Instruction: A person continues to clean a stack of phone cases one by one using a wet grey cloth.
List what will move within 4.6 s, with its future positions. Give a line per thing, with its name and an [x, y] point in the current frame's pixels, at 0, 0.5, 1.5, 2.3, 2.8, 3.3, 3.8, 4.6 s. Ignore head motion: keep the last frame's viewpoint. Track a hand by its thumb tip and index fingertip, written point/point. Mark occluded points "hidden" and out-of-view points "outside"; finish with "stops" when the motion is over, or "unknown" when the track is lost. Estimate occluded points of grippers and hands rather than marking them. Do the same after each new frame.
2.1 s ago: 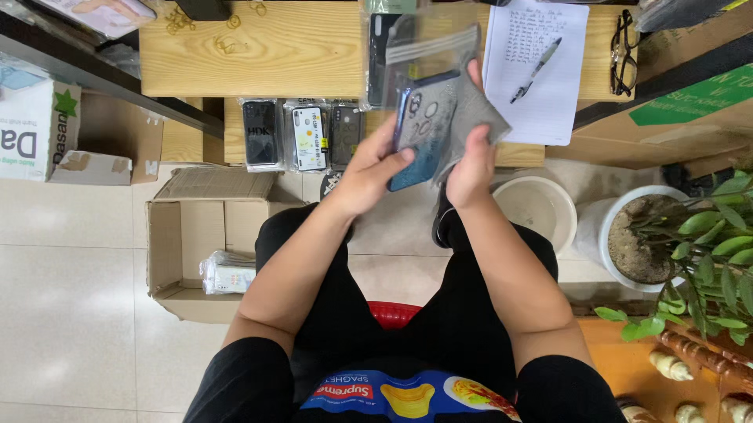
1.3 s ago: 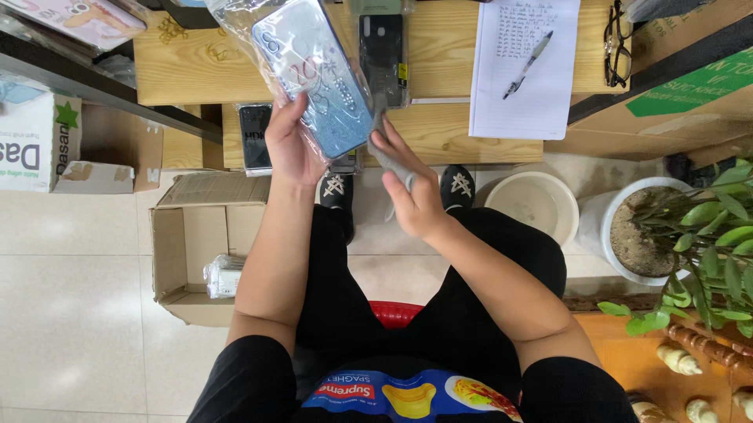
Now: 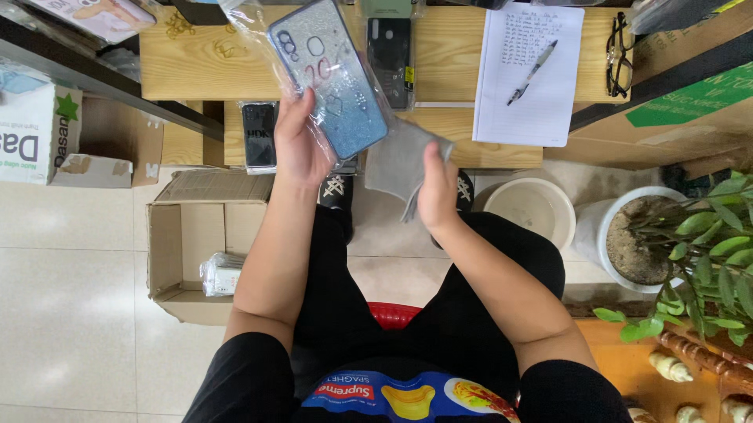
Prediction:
blue glitter phone case in clear bag: [327, 75] [412, 151] [331, 82] [405, 101] [330, 82] [330, 73] [358, 85] [328, 76]
grey cloth: [402, 162] [440, 99] [407, 165] [405, 135] [363, 170] [410, 160] [421, 158] [394, 165]
left hand: [312, 96]/[303, 55] [407, 149]/[427, 136] [304, 87]/[315, 52] [355, 127]/[392, 99] [297, 93]/[306, 55] [336, 111]/[314, 63] [374, 125]/[365, 120] [349, 111]/[339, 105]
right hand: [435, 151]/[409, 151] [409, 164]/[416, 103] [433, 159]/[390, 140] [371, 194]/[359, 146] [354, 219]/[336, 186] [462, 142]/[418, 126] [433, 149]/[428, 131] [414, 166]/[401, 151]

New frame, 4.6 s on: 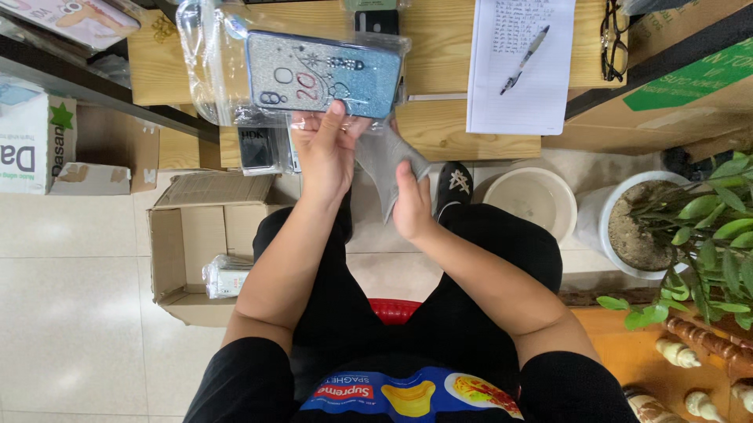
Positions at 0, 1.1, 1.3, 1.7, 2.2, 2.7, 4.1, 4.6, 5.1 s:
blue glitter phone case in clear bag: [315, 74] [340, 84] [309, 70] [321, 73] [380, 88] [427, 143] [446, 130] [431, 89] [446, 104]
grey cloth: [386, 162] [414, 149] [381, 160] [430, 125] [378, 147] [458, 99] [475, 101] [401, 126] [395, 138]
left hand: [338, 109]/[328, 104] [363, 115]/[351, 105] [334, 104]/[323, 99] [323, 98]/[319, 87] [321, 115]/[385, 116] [426, 186]/[437, 122] [439, 209]/[442, 129] [400, 154]/[411, 127] [389, 169]/[405, 152]
right hand: [407, 162]/[393, 147] [425, 150]/[413, 107] [405, 171]/[391, 155] [436, 176]/[418, 110] [367, 210]/[348, 159] [462, 124]/[451, 71] [482, 113]/[484, 70] [389, 191]/[366, 141] [388, 207]/[356, 164]

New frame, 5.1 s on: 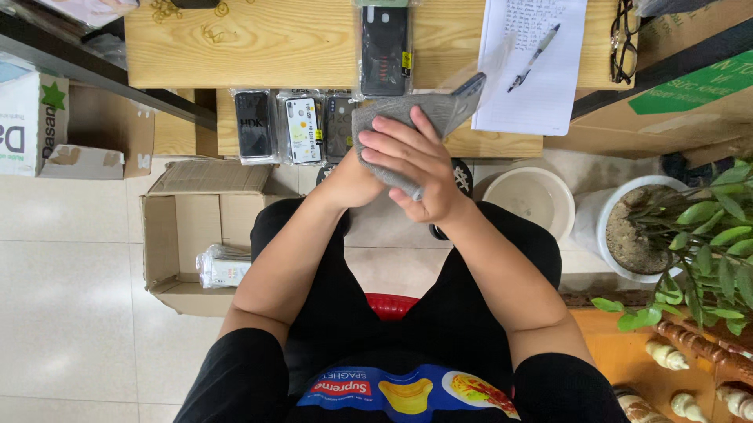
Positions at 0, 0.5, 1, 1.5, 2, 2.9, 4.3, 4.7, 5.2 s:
blue glitter phone case in clear bag: [453, 99] [440, 134] [402, 136] [417, 115] [427, 99] [414, 130] [408, 102] [394, 140] [401, 136]
grey cloth: [402, 132] [425, 118] [451, 104] [479, 88] [399, 130] [460, 91] [389, 148] [412, 116] [464, 104]
left hand: [392, 163]/[409, 146] [395, 172]/[409, 142] [396, 159]/[402, 94] [385, 158]/[398, 83] [396, 154]/[410, 112] [393, 159]/[393, 83] [316, 99]/[388, 66] [368, 139]/[401, 105] [370, 164]/[389, 76]
right hand: [393, 202]/[361, 157] [409, 182]/[383, 138] [426, 159]/[406, 119] [490, 88]/[480, 58] [388, 188]/[366, 137] [439, 124]/[435, 87] [382, 210]/[352, 162] [392, 167]/[380, 116] [487, 107]/[469, 96]

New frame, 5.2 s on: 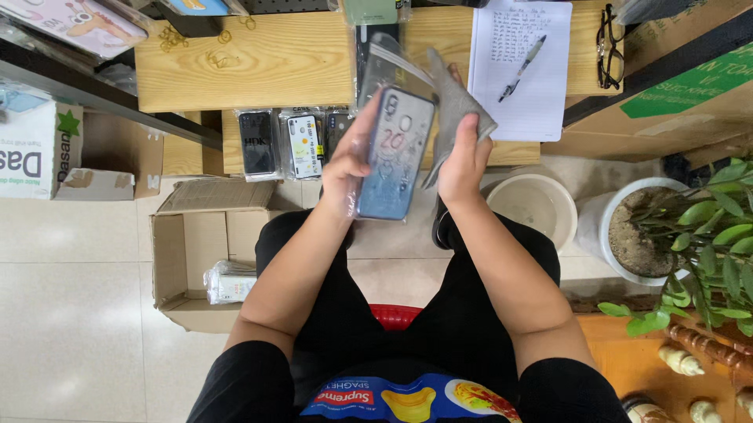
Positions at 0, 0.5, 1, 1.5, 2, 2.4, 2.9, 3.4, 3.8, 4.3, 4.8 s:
blue glitter phone case in clear bag: [394, 148] [362, 125] [390, 142] [397, 162] [395, 174] [399, 175] [392, 168] [398, 187] [393, 189] [385, 178] [382, 164]
grey cloth: [454, 115] [379, 161] [427, 120] [415, 129] [417, 117] [417, 118] [461, 138] [406, 126] [403, 135] [420, 138] [445, 121]
left hand: [365, 175]/[380, 93] [331, 160]/[360, 109] [381, 162]/[382, 86] [385, 187]/[398, 137] [401, 161]/[406, 113] [400, 171]/[412, 154] [382, 168]/[389, 118] [394, 181]/[404, 132] [320, 138]/[397, 125] [374, 182]/[393, 113] [370, 172]/[382, 92]
right hand: [475, 118]/[459, 108] [376, 197]/[368, 149] [414, 162]/[408, 107] [400, 199]/[376, 138] [409, 177]/[387, 131] [404, 177]/[380, 139] [468, 125]/[434, 105] [401, 186]/[372, 138] [390, 196]/[362, 151] [430, 164]/[403, 125] [475, 127]/[452, 134]

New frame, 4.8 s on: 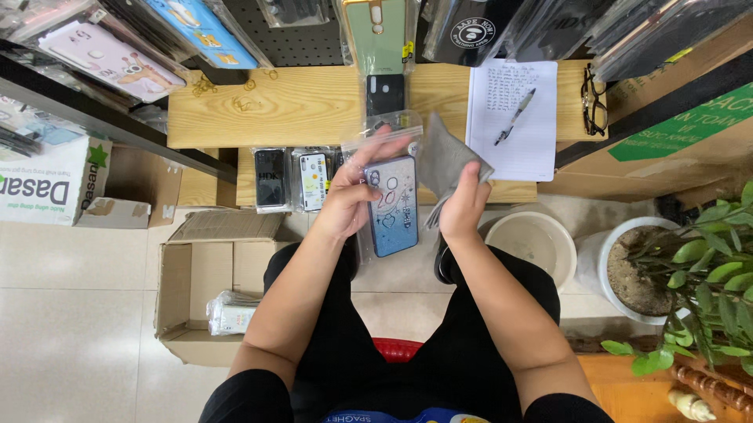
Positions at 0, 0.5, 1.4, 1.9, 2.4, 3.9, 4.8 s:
blue glitter phone case in clear bag: [391, 200] [389, 209] [391, 230] [396, 227] [388, 221] [398, 229] [402, 222]
grey cloth: [447, 162] [424, 167] [402, 166] [414, 160] [419, 178] [413, 163] [417, 161]
left hand: [380, 207]/[391, 137] [374, 214]/[387, 141] [397, 220]/[405, 185] [394, 215]/[396, 159] [364, 205]/[391, 147] [392, 216]/[409, 175] [387, 209]/[389, 144]
right hand: [475, 168]/[454, 173] [427, 187]/[415, 155] [388, 228]/[368, 185] [419, 215]/[392, 179] [433, 208]/[409, 173] [408, 221]/[380, 175] [423, 200]/[403, 165]

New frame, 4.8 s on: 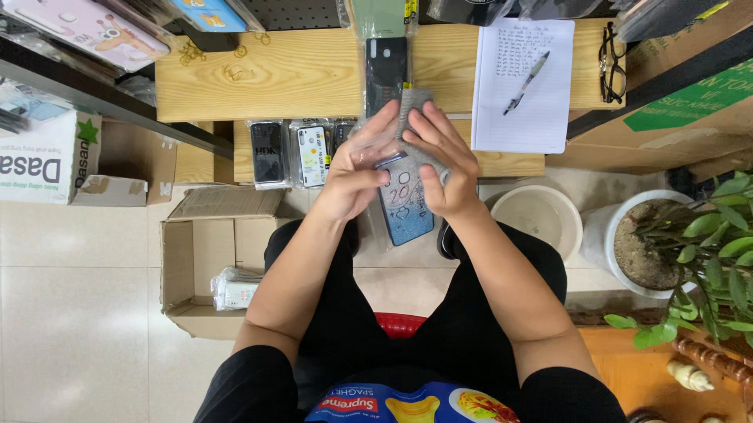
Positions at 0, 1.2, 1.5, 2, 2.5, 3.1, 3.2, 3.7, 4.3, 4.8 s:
blue glitter phone case in clear bag: [404, 197] [395, 212] [402, 204] [396, 184] [404, 199] [405, 192] [406, 200] [398, 214] [406, 200] [402, 195]
grey cloth: [419, 132] [404, 148] [423, 133] [447, 140] [422, 146] [470, 127] [443, 121] [410, 145] [417, 127] [420, 136]
left hand: [387, 184]/[389, 113] [395, 189]/[414, 162] [396, 190]/[402, 127] [384, 179]/[385, 104] [399, 186]/[413, 117] [393, 179]/[404, 112] [404, 182]/[416, 114] [355, 154]/[407, 132] [327, 162]/[402, 119] [382, 171]/[416, 124]
right hand: [426, 174]/[404, 136] [397, 207]/[368, 167] [421, 183]/[397, 151] [466, 124]/[442, 126] [429, 153]/[421, 108] [477, 133]/[469, 102] [432, 169]/[412, 131] [391, 213]/[367, 167] [410, 160]/[409, 117] [419, 151]/[422, 112]

